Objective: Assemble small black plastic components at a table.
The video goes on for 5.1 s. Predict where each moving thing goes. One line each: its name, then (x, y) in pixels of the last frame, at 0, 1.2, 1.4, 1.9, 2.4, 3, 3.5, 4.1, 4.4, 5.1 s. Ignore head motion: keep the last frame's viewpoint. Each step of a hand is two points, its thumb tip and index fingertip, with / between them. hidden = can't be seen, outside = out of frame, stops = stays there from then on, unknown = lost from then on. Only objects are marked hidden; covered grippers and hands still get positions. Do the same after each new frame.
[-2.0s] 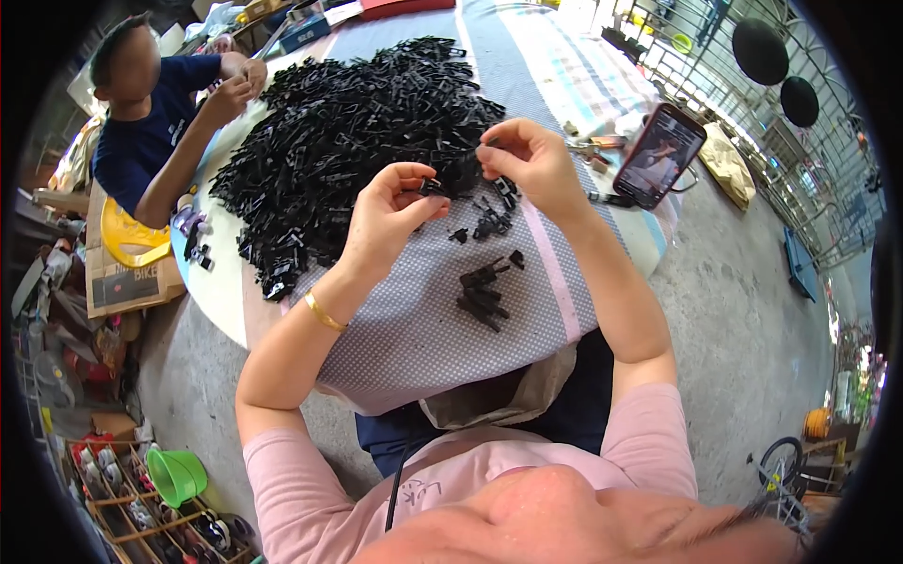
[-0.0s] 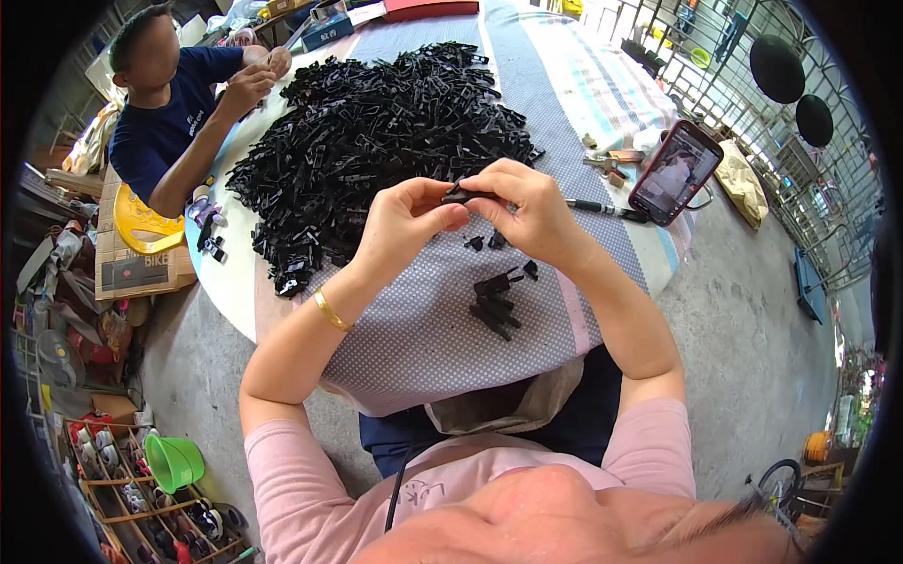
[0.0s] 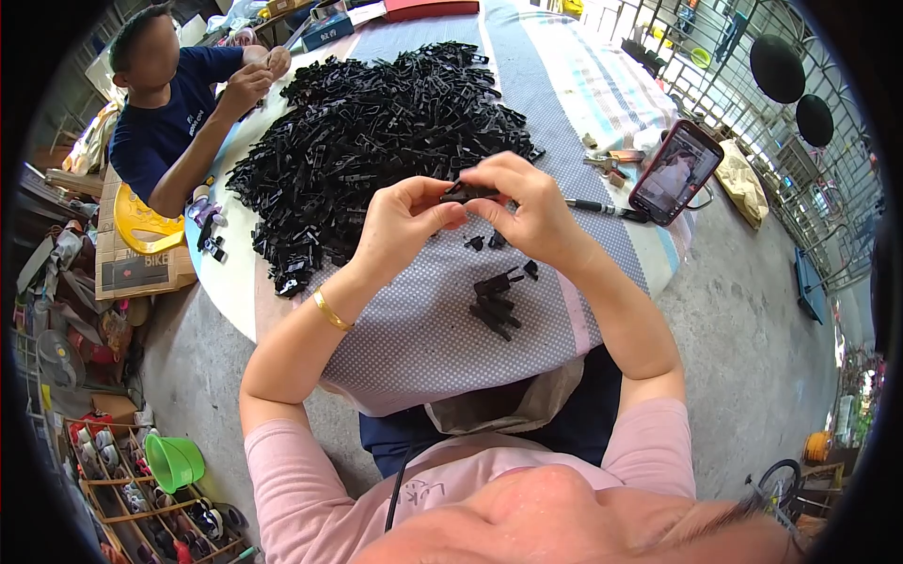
long black plastic clip piece: (477, 192) (542, 309) stops
small black plastic clip piece: hidden (482, 230) (454, 196) (454, 192) (462, 189) (498, 252) (503, 286) hidden hidden hidden
long black plastic clip piece: hidden (501, 193) (495, 173) (471, 196) (474, 194) (504, 258) (489, 279) hidden hidden hidden
long black plastic clip piece: hidden hidden hidden hidden hidden hidden hidden (519, 144) (497, 166) (469, 194)
small black plastic clip piece: hidden hidden hidden hidden hidden hidden hidden hidden (478, 181) (454, 192)
left hand: (452, 200)/(453, 189) (478, 240)/(494, 214) (455, 208)/(463, 173) (459, 210)/(460, 183) (454, 202)/(453, 172) (474, 240)/(482, 218) (493, 285)/(501, 265) (460, 214)/(494, 189) (463, 215)/(478, 196) (452, 206)/(450, 160)
right hand: (472, 204)/(467, 175) (509, 198)/(519, 192) (499, 181)/(501, 173) (466, 198)/(457, 195) (468, 209)/(470, 174) (510, 171)/(504, 172) (510, 213)/(507, 201) (507, 151)/(509, 132) (494, 173)/(489, 156) (472, 203)/(464, 185)

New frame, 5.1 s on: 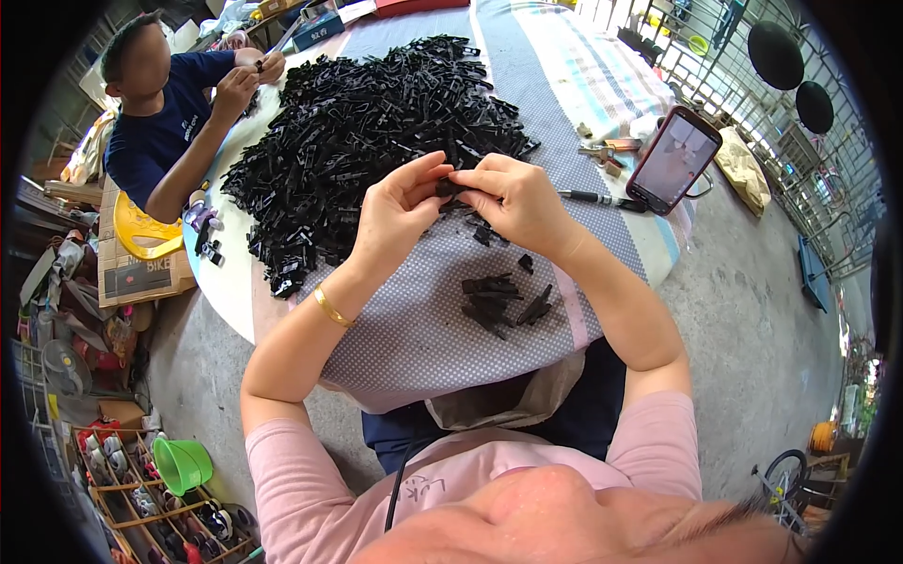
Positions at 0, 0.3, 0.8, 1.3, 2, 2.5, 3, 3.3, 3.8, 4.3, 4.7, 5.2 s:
long black plastic clip piece: (459, 189) (463, 187) (462, 183) (488, 282) hidden hidden hidden hidden hidden hidden hidden hidden
long black plastic clip piece: hidden hidden hidden hidden (487, 182) (499, 157) (462, 190) (458, 192) (477, 235) (495, 261) stops
small black plastic clip piece: hidden hidden hidden hidden (453, 200) (441, 184) (448, 187) (444, 188) (468, 231) hidden hidden hidden
long black plastic clip piece: hidden hidden hidden hidden hidden hidden hidden hidden hidden hidden (468, 223) (453, 202)
left hand: (443, 201)/(439, 155) (437, 194)/(428, 152) (437, 200)/(420, 129) (468, 259)/(484, 230) (442, 211)/(450, 184) (437, 197)/(440, 167) (438, 191)/(444, 172) (441, 200)/(442, 165) (456, 241)/(460, 219) (391, 242)/(385, 231) (401, 236)/(394, 231) (446, 220)/(444, 187)
right hand: (463, 197)/(454, 179) (451, 200)/(449, 166) (458, 201)/(453, 174) (516, 181)/(516, 166) (485, 207)/(487, 179) (499, 177)/(488, 155) (464, 201)/(457, 180) (459, 211)/(452, 174) (480, 205)/(494, 204) (487, 207)/(470, 183) (472, 231)/(463, 218) (458, 215)/(444, 193)

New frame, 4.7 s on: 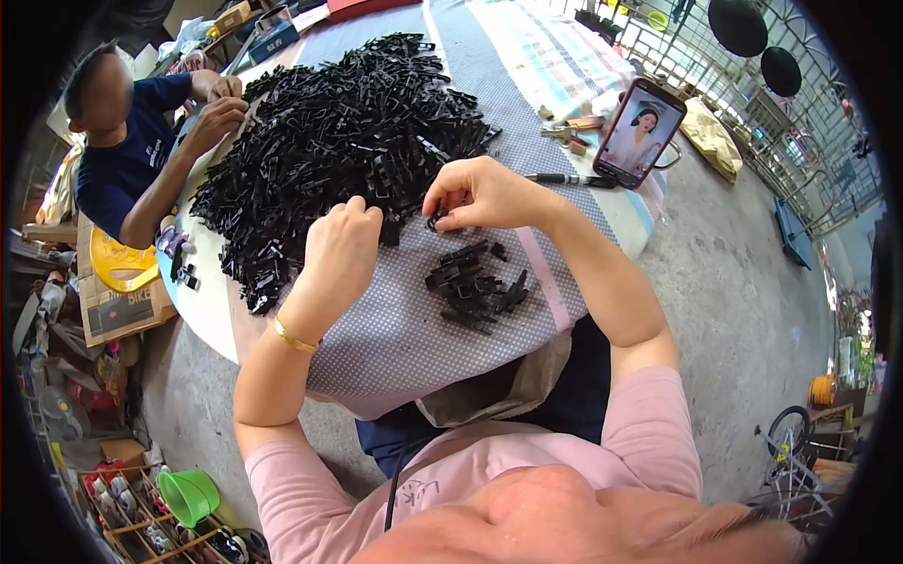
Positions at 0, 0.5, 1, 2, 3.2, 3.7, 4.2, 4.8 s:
long black plastic clip piece: (435, 219) (417, 199) (414, 195) (434, 183) hidden hidden hidden hidden
small black plastic clip piece: hidden (397, 202) (394, 195) (415, 189) hidden hidden hidden hidden
long black plastic clip piece: hidden hidden hidden hidden (458, 154) (421, 187) (421, 195) (437, 195)
small black plastic clip piece: hidden hidden hidden hidden (413, 197) (399, 184) (402, 197) (414, 192)
left hand: (369, 239)/(362, 234) (411, 218)/(407, 185) (399, 206)/(397, 172) (409, 209)/(382, 135) (398, 198)/(405, 191) (394, 194)/(397, 183) (399, 202)/(405, 177) (403, 207)/(401, 158)
right hand: (439, 226)/(429, 213) (423, 211)/(406, 190) (422, 206)/(412, 188) (434, 200)/(421, 162) (448, 165)/(438, 148) (421, 199)/(410, 182) (421, 204)/(407, 183) (420, 219)/(410, 175)

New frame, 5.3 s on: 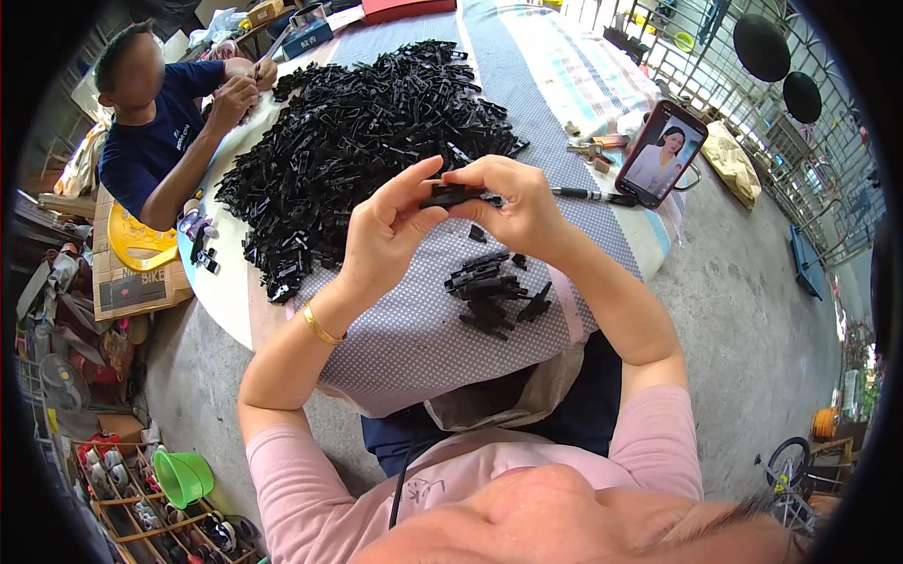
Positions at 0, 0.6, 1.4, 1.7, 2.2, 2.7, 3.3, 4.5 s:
long black plastic clip piece: (463, 195) (542, 303) (542, 303) (542, 303) (542, 303) (542, 303) (542, 303) hidden
long black plastic clip piece: hidden hidden (467, 179) (461, 189) (448, 193) (453, 191) (484, 242) hidden
small black plastic clip piece: hidden hidden (435, 186) (432, 190) (426, 193) (438, 182) (473, 238) hidden
left hand: (437, 211)/(434, 158) (460, 259)/(466, 247) (428, 198)/(427, 167) (432, 210)/(435, 167) (425, 205)/(425, 173) (426, 199)/(426, 169) (466, 257)/(476, 231) (421, 193)/(419, 195)
right hand: (451, 217)/(449, 180) (479, 211)/(479, 196) (452, 194)/(454, 177) (458, 195)/(448, 187) (447, 203)/(436, 186) (443, 206)/(437, 166) (482, 166)/(458, 160) (457, 204)/(457, 196)

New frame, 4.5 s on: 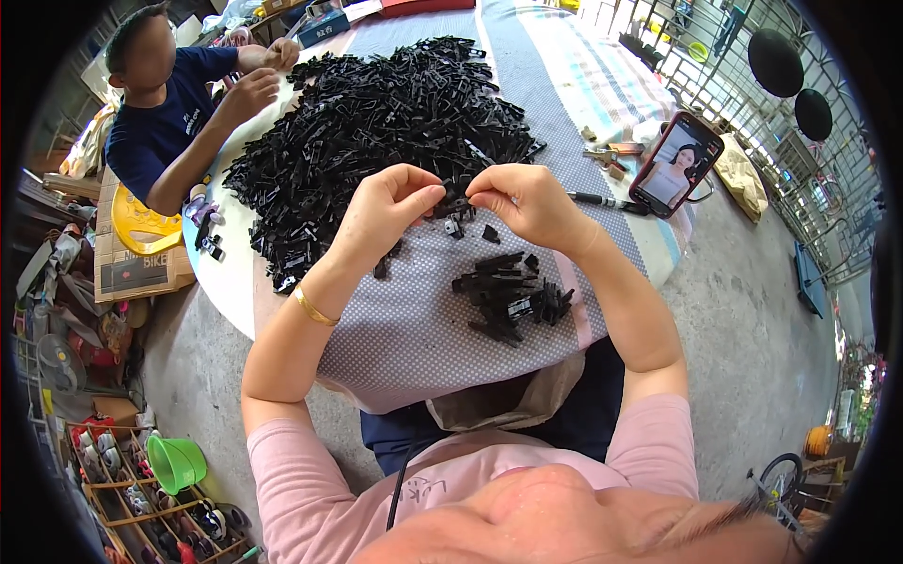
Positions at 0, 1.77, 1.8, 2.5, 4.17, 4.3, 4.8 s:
long black plastic clip piece: hidden hidden hidden (471, 212) (474, 200) (472, 194) (506, 278)
left hand: (437, 189)/(434, 191) (459, 258)/(470, 243) (450, 245)/(461, 232) (442, 221)/(456, 203) (444, 199)/(449, 163) (444, 202)/(451, 166) (484, 283)/(503, 255)
right hand: (473, 202)/(473, 194) (454, 206)/(477, 185) (455, 204)/(476, 185) (484, 189)/(491, 177) (460, 220)/(462, 183) (461, 216)/(465, 185) (490, 192)/(483, 187)

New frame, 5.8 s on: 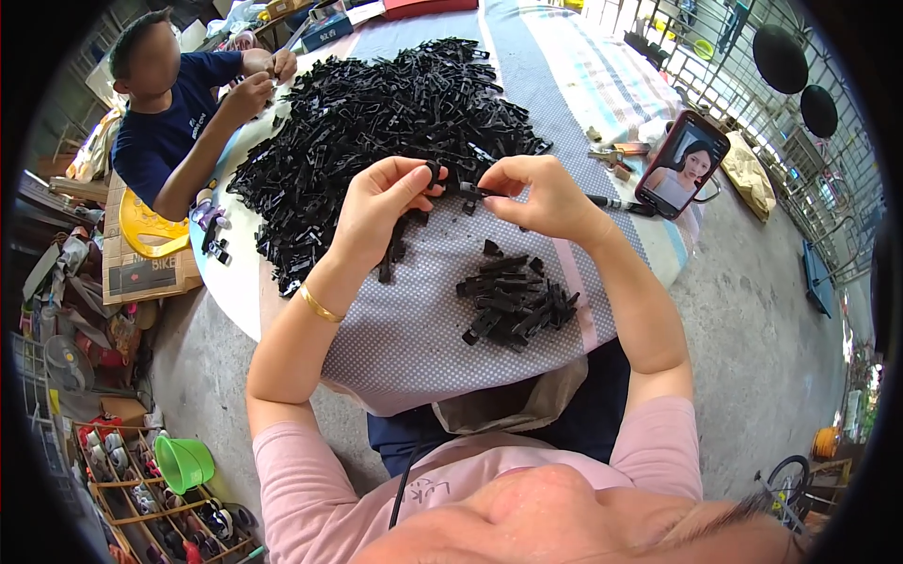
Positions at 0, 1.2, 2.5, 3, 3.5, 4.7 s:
small black plastic clip piece: (432, 173) (446, 202) hidden hidden hidden hidden
small black plastic clip piece: hidden hidden hidden (445, 181) (450, 196) (456, 201)
left hand: (423, 170)/(432, 171) (444, 212)/(450, 183) (397, 249)/(405, 242) (431, 183)/(441, 179) (440, 187)/(450, 186) (446, 188)/(454, 199)
right hand: (490, 206)/(486, 190) (470, 217)/(466, 198) (478, 262)/(470, 246) (480, 200)/(475, 188) (469, 207)/(461, 179) (470, 217)/(476, 202)

